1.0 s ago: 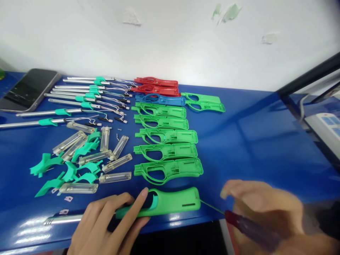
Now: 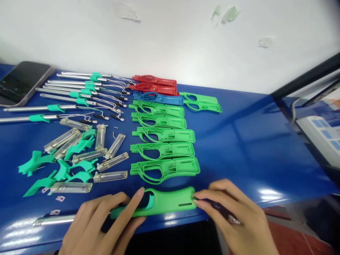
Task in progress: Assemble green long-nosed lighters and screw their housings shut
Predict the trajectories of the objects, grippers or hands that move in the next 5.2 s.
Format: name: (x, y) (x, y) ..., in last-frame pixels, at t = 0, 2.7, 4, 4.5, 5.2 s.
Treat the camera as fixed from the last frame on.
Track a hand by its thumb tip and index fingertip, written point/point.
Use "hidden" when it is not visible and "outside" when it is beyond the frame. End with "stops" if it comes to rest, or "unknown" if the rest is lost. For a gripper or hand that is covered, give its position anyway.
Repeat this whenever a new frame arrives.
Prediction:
red and purple handled screwdriver: (217, 208) (224, 209) hidden hidden (248, 204)
green lighter housing cover: (166, 201) (168, 204) (169, 206) (167, 208) (220, 179)
metal nozzle tube with teal collar and wires: (68, 219) (59, 228) (69, 230) stops
teal plastic trigger: (150, 202) hidden hidden hidden (154, 210)
left hand: (130, 208)/(142, 189) (110, 228)/(133, 205) (118, 217)/(145, 205) (117, 215)/(145, 200) (126, 213)/(141, 190)
right hand: (199, 200)/(197, 197) (200, 200)/(196, 192) (197, 207)/(191, 207) (186, 213)/(180, 190) (224, 188)/(222, 174)

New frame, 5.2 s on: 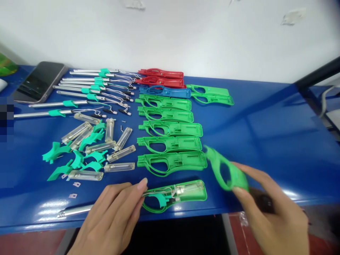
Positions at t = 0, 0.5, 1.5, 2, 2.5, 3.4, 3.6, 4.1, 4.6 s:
red and purple handled screwdriver: (260, 200) (265, 185) (224, 205) (244, 219) hidden hidden hidden hidden hidden
green lighter housing cover: (228, 174) (231, 153) stops
metal nozzle tube with teal collar and wires: (85, 210) (88, 209) (77, 217) (68, 223) (49, 234) (58, 240) (69, 225) (75, 215) (94, 211)
teal plastic trigger: (160, 200) (160, 201) (155, 201) (163, 203) (164, 204) (162, 202) (163, 200) (157, 203) (123, 185)
clear fuel tank: (189, 188) (189, 189) (188, 189) (188, 194) (186, 197) (186, 194) (186, 193) stops
left hand: (134, 201)/(147, 180) (147, 209)/(154, 186) (143, 210)/(146, 187) (152, 218)/(154, 192) (158, 223)/(154, 191) (147, 211)/(154, 196) (141, 200)/(156, 194) (118, 214)/(146, 203) (104, 199)/(119, 180)
right hand: (233, 183)/(231, 169) (239, 165)/(248, 153) (210, 188)/(204, 192) (194, 195)/(180, 189) (103, 161)/(103, 161) (205, 207)/(192, 191) (207, 207)/(192, 189) (205, 198)/(189, 186) (210, 198)/(191, 186)

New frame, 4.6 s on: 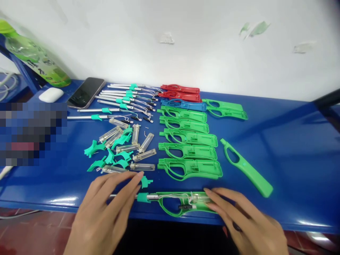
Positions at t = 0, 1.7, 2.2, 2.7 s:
clear fuel tank: (199, 198) hidden (169, 187) (167, 180)

